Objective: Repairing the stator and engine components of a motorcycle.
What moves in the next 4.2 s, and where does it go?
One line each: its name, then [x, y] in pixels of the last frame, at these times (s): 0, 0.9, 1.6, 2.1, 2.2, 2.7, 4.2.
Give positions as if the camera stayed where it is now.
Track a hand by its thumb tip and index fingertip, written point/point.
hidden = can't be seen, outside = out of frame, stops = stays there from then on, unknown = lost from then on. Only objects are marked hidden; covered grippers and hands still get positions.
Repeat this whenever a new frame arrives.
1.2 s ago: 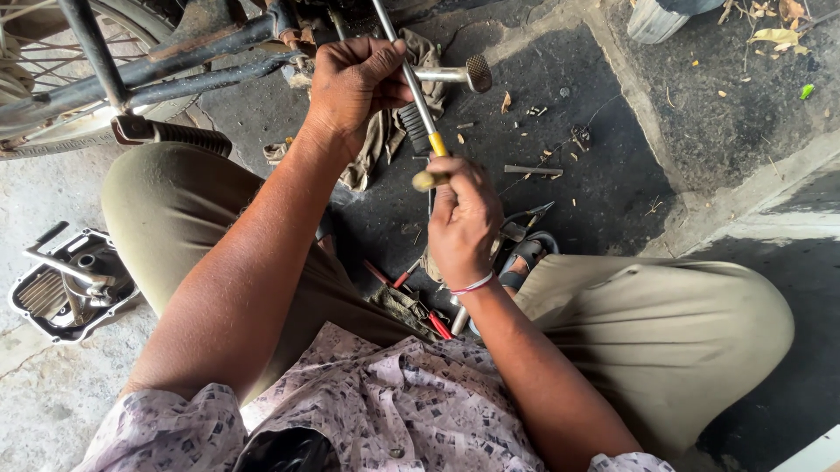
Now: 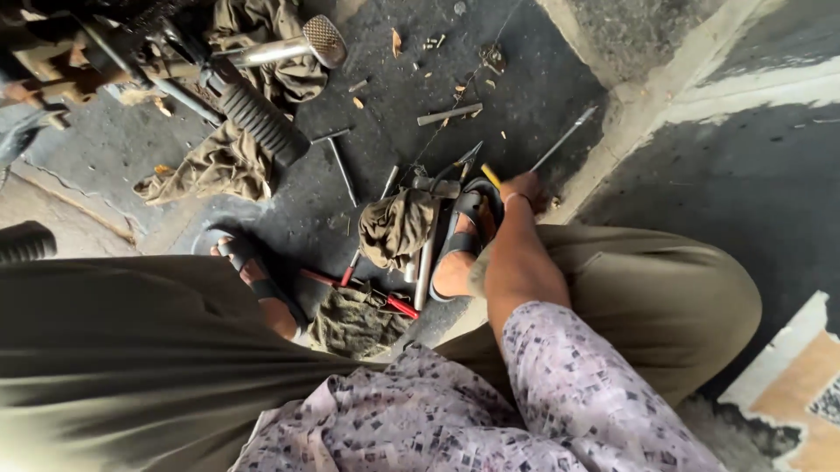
yellow T-handle socket wrench: [541, 160] [544, 102] stops
small metal bracket with wire: [492, 59] [492, 59] [492, 59] [492, 59] [492, 59] [492, 59] [533, 124]
small silver bolt: [429, 43] [429, 43] [429, 43] [429, 43] [429, 43] [443, 59] hidden
left hand: [191, 205]/[165, 146] [317, 93]/[327, 38] [316, 101]/[326, 58] [315, 103]/[324, 62] [315, 102]/[325, 62] [313, 104]/[322, 68] [322, 105]/[323, 69]
right hand: [512, 176]/[523, 173] [430, 54]/[428, 35] [433, 45]/[430, 40] [417, 57]/[421, 50] [423, 45]/[427, 39] [439, 43]/[443, 41] [530, 125]/[551, 111]

